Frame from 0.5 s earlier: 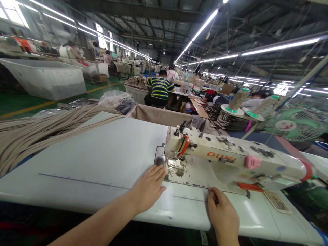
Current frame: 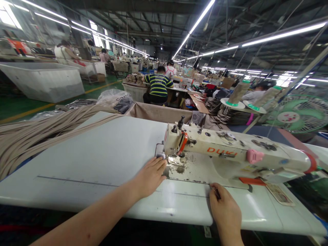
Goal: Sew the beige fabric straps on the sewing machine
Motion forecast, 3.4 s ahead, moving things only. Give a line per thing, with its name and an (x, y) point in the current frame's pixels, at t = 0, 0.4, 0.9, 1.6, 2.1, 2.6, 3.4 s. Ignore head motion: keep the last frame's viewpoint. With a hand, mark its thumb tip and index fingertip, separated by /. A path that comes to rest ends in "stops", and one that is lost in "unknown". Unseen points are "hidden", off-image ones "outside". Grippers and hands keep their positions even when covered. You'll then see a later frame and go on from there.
beige fabric strap: hidden hidden hidden (160, 133) (153, 137) (148, 142) (153, 149)
left hand: (166, 176)/(168, 162) (165, 172)/(168, 162) (163, 168)/(167, 161) (166, 153)/(169, 153) (161, 158)/(163, 158) (161, 163)/(163, 165) (167, 180)/(169, 172)

